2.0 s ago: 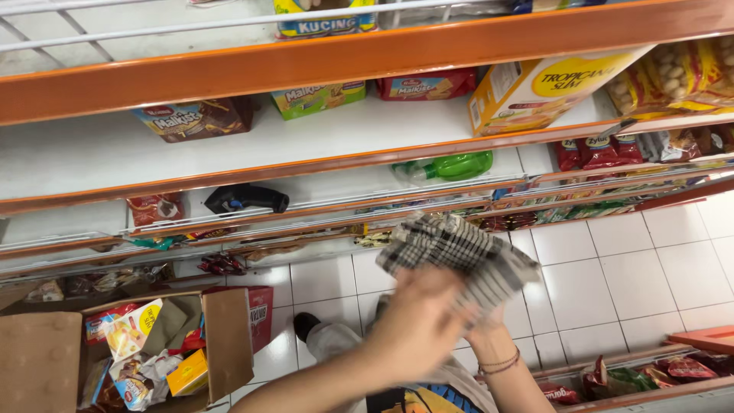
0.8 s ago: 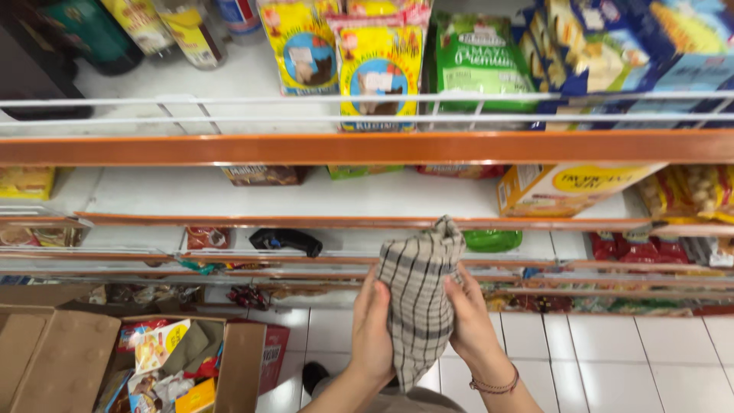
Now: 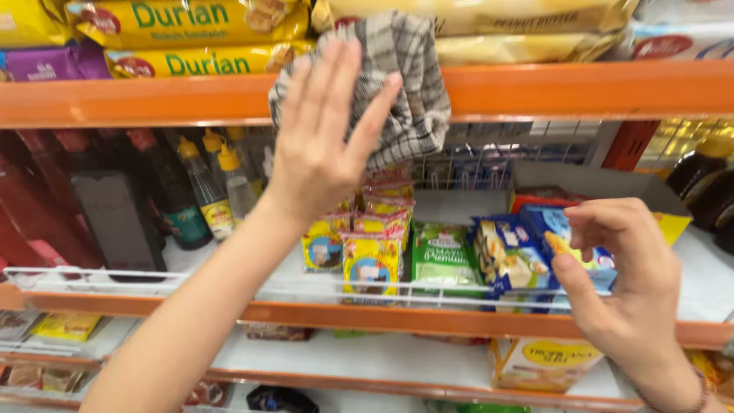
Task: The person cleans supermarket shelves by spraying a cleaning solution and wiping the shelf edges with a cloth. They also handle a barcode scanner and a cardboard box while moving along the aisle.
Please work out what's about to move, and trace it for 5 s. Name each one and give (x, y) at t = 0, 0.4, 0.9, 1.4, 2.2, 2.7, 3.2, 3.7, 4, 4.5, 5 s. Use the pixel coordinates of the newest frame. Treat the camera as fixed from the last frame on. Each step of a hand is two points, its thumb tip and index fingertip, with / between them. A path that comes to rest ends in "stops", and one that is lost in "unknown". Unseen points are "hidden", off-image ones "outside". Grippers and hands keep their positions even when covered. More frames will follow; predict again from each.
grey checkered cloth: (369, 92) (527, 112) (386, 114) (118, 114) outside (87, 110) outside (75, 118) outside (158, 111) (436, 101)
left hand: (373, 114)/(399, 76) (539, 148)/(552, 111) (401, 142)/(413, 108) (135, 142)/(145, 109) outside (111, 122)/(112, 83) outside (97, 129)/(91, 95) outside (183, 126)/(192, 92) (479, 118)/(516, 88)
right hand: (560, 253)/(574, 220) (595, 198)/(615, 175) (478, 181)/(487, 155) (257, 152)/(241, 126) (220, 127)/(205, 96) (267, 141)/(250, 126) (236, 135)/(228, 127) (263, 144)/(254, 131) (240, 136)/(232, 117) (309, 127)/(302, 102) unknown

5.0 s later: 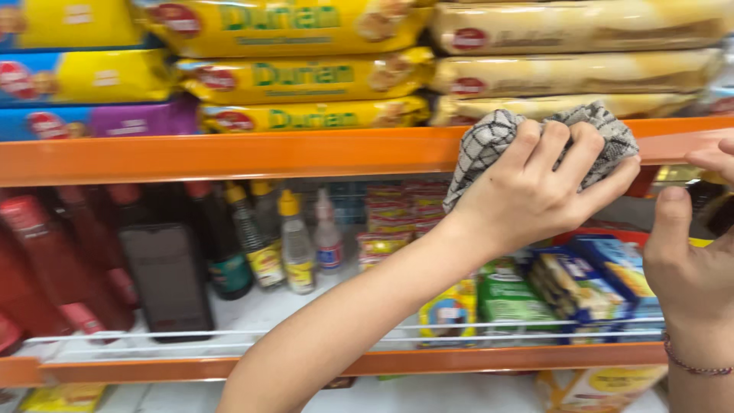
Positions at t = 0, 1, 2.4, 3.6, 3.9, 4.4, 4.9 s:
grey checkered cloth: (539, 149) outside (527, 166) (595, 360) (654, 353) (669, 361) (425, 377)
left hand: (589, 166)/(635, 140) outside (535, 184)/(579, 146) (614, 387)/(633, 355) (692, 389)/(695, 352) (703, 395)/(721, 360) (445, 398)/(467, 368)

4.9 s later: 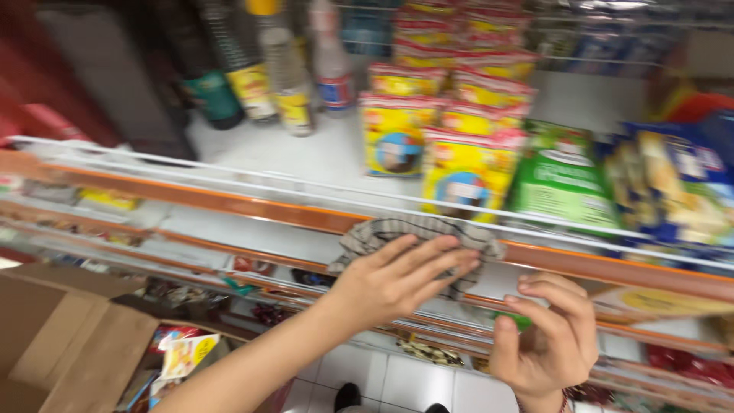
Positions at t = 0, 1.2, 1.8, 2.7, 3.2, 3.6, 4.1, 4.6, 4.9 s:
grey checkered cloth: (419, 252) (209, 231) (134, 221) (227, 227) (460, 263) (613, 293) outside outside (725, 396)
left hand: (436, 277)/(470, 254) (228, 254)/(234, 228) (167, 237)/(163, 207) (252, 244)/(256, 223) (487, 296)/(524, 289) (647, 331)/(724, 323) outside outside outside
right hand: (505, 306)/(516, 296) (303, 235)/(302, 234) (309, 224)/(294, 238) (325, 254)/(311, 253) (535, 325)/(532, 324) (663, 386)/(674, 382) outside outside outside

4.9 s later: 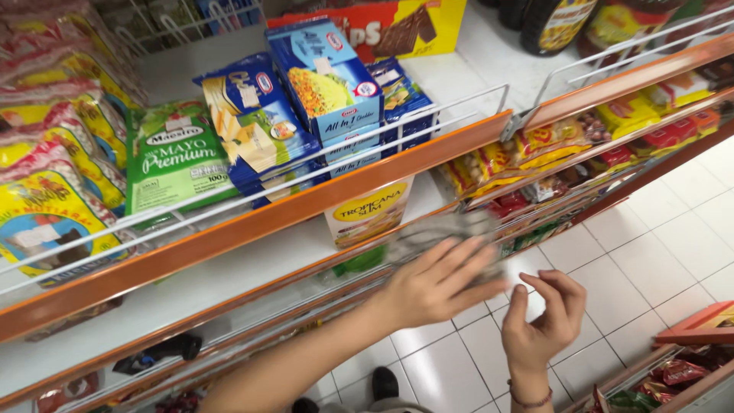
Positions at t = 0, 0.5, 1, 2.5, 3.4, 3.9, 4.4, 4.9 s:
grey checkered cloth: (445, 250) (365, 259) (414, 240) outside outside outside outside (195, 355)
left hand: (474, 287)/(504, 274) (383, 276)/(400, 250) (427, 253)/(446, 225) outside outside outside outside/(59, 395) (192, 369)/(212, 330)
right hand: (521, 283)/(525, 276) (459, 261)/(458, 252) (451, 277)/(448, 268) outside/(42, 392) outside/(83, 397) outside/(78, 397) (135, 407)/(112, 391) (262, 354)/(252, 338)

